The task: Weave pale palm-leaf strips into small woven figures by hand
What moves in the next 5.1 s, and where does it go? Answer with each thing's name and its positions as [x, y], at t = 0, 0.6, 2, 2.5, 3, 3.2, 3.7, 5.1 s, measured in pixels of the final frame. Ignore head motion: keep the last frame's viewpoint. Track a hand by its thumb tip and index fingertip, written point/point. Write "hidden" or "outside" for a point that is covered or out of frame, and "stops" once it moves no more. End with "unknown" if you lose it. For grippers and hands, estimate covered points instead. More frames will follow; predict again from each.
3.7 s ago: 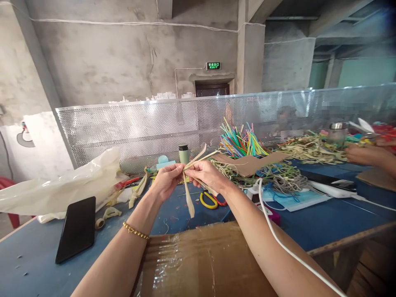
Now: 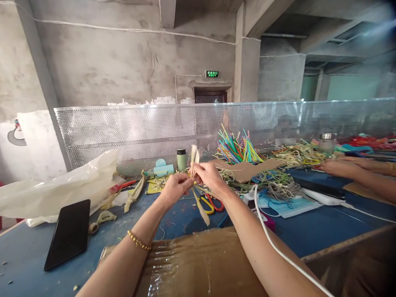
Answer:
pale palm-leaf strip weaving: [192, 178] [186, 176] [188, 176] [188, 176] [190, 176] [187, 177] [184, 176] [190, 175]
left hand: [197, 180]/[191, 188] [190, 173]/[187, 180] [192, 176]/[186, 182] [194, 177]/[187, 182] [194, 177]/[192, 183] [191, 178]/[189, 181] [187, 176]/[186, 179] [193, 178]/[192, 180]
right hand: [189, 163]/[190, 173] [190, 169]/[189, 171] [189, 167]/[190, 170] stops

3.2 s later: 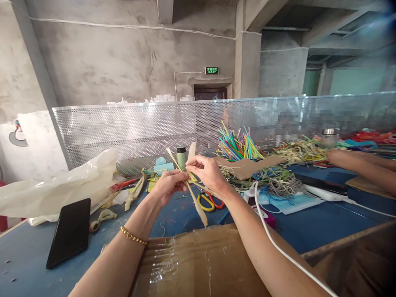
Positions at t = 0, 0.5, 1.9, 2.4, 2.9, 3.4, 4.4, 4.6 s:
left hand: [191, 175]/[189, 179] [187, 173]/[185, 177] [192, 176]/[191, 177] [188, 174]/[187, 178] [186, 175]/[185, 172] [181, 170]/[181, 168] [192, 178]/[188, 185] [190, 176]/[185, 184]
right hand: [186, 167]/[188, 168] [185, 168]/[185, 173] [186, 167]/[182, 171] [185, 170]/[185, 175] [187, 169]/[182, 171] [184, 168]/[178, 169] [189, 166]/[186, 169] [194, 161]/[192, 165]

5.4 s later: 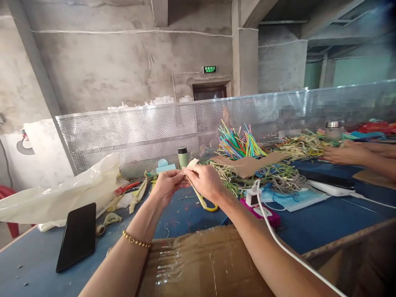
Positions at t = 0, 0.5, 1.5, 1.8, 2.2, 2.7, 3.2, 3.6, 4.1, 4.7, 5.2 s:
left hand: [191, 173]/[189, 176] [192, 175]/[187, 176] [183, 167]/[182, 169] [187, 168]/[188, 171] [192, 175]/[195, 174] [189, 173]/[192, 170] [187, 174]/[192, 169] [190, 175]/[195, 170] [193, 177]/[196, 180] [190, 172]/[192, 172] [190, 170]/[190, 169]
right hand: [186, 170]/[187, 177] [188, 167]/[184, 171] [190, 172]/[181, 176] [194, 165]/[189, 167] [187, 170]/[188, 174] [183, 170]/[185, 174] [185, 171]/[190, 175] [187, 170]/[193, 176] [191, 167]/[195, 173] [190, 170]/[191, 174] [185, 169]/[186, 174]

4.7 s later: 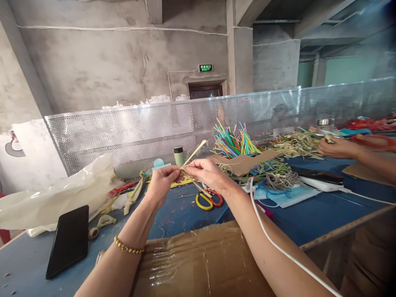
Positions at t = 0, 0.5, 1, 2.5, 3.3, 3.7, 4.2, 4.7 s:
pale palm-leaf strip weaving: [183, 168] [180, 168] [181, 169] [177, 170] [174, 170] [177, 170] stops
left hand: [184, 171]/[186, 171] [184, 170]/[184, 169] [185, 170]/[185, 168] [178, 168]/[177, 168] [172, 167]/[169, 167] [177, 168]/[175, 169] [179, 169]/[177, 170] [179, 169]/[179, 169]
right hand: [184, 169]/[186, 174] [178, 168]/[180, 174] [178, 166]/[183, 172] [187, 166]/[187, 171] [182, 177]/[182, 180] [177, 177]/[176, 183] [177, 180]/[180, 184] [182, 184]/[180, 184]

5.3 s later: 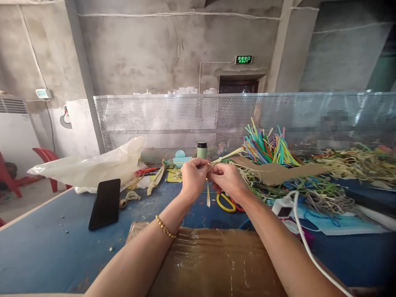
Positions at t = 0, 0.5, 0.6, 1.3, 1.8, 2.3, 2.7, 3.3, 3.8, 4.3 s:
left hand: [208, 165]/[212, 164] [208, 164]/[209, 163] [209, 164]/[209, 164] [211, 163]/[208, 164] [210, 164]/[206, 165] [207, 163]/[202, 165] [209, 166]/[203, 167] [211, 170]/[204, 170] stops
right hand: [205, 174]/[211, 178] [207, 173]/[210, 178] [208, 173]/[210, 177] [210, 174]/[208, 174] [205, 172]/[208, 176] [204, 170]/[205, 173] [203, 172]/[203, 172] [205, 172]/[205, 178] [203, 171]/[206, 176] [208, 168]/[205, 170]

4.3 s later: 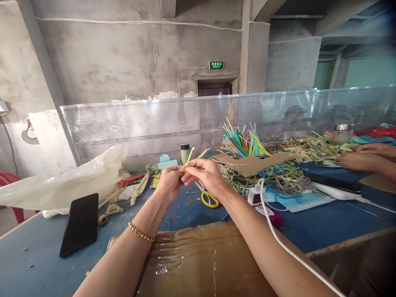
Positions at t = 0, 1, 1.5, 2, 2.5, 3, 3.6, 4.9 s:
right hand: [184, 168]/[183, 170] [189, 161]/[191, 168] [194, 155]/[192, 159] [192, 159]/[192, 159] [188, 176]/[184, 174] [186, 172]/[186, 177] [183, 170]/[184, 171] [186, 161]/[190, 162]

